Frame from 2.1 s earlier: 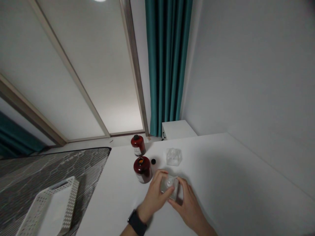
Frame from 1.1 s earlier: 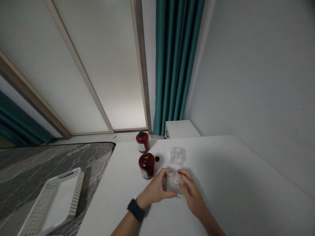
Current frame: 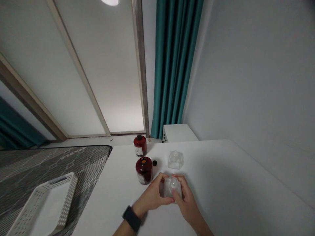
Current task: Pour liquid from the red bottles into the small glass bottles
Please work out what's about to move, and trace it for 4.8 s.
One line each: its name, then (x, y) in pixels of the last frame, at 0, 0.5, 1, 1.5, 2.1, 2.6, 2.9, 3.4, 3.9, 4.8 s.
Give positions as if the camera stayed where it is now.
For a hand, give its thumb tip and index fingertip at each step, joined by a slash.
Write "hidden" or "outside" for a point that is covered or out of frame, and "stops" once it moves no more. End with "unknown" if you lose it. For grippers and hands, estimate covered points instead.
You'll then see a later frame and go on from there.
clear pump top with tube: (174, 183) (174, 183) (173, 185) (173, 185) (173, 183) (173, 184) (174, 183) (174, 182) (182, 180) (188, 183)
right hand: (173, 187)/(171, 179) (175, 188)/(171, 179) (176, 187)/(172, 179) (174, 187)/(173, 178) (176, 188)/(173, 179) (176, 187)/(172, 178) (175, 188)/(172, 179) (175, 187)/(173, 178) (180, 185)/(179, 174) (183, 186)/(181, 179)

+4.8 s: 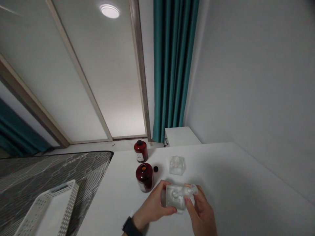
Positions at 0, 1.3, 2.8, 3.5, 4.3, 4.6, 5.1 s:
small square glass bottle: (175, 198) (175, 197) (176, 198) (176, 196) (178, 201) (177, 206) (179, 215)
clear pump top with tube: (190, 191) (207, 176) (197, 173) stops
uncapped red bottle with white label: (145, 177) (145, 177) (145, 177) (145, 177) (148, 198) (148, 207) (150, 216)
left hand: (173, 212)/(171, 189) (172, 208)/(172, 188) (145, 186)/(143, 180) (151, 184)/(143, 166) (153, 210)/(147, 181) (152, 220)/(146, 188) (155, 226)/(147, 194)
right hand: (184, 194)/(182, 187) (206, 176)/(206, 175) (189, 200)/(186, 184) (176, 208)/(176, 182) (174, 211)/(177, 182) (173, 218)/(177, 183) (176, 225)/(177, 190)

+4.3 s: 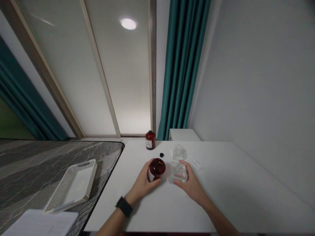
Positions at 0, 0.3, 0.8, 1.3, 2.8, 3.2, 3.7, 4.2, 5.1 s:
small square glass bottle: (178, 172) (177, 175) (178, 178) (180, 180) (182, 181) (182, 180) (181, 180) stops
uncapped red bottle with white label: (156, 170) (156, 174) (158, 179) (160, 180) stops
left hand: (159, 179)/(155, 159) (158, 184)/(155, 162) (160, 188)/(156, 166) (161, 189)/(157, 168) (161, 190)/(160, 169) (162, 191)/(159, 170) (162, 191)/(159, 171) (162, 190)/(158, 171) (161, 190)/(156, 172)
right hand: (175, 180)/(178, 162) (174, 182)/(179, 162) (176, 186)/(178, 165) (179, 188)/(178, 160) (179, 189)/(176, 160) (179, 190)/(176, 160) (179, 189)/(176, 159) (178, 190)/(175, 160) (178, 191)/(173, 159)

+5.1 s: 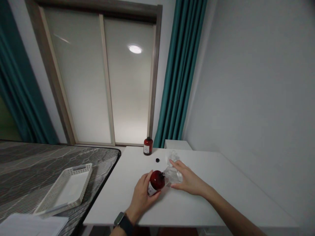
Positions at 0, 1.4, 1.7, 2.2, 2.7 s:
right hand: (171, 186)/(168, 159) (169, 186)/(165, 159) (169, 186)/(164, 159) (168, 186)/(163, 159) (166, 186)/(161, 160)

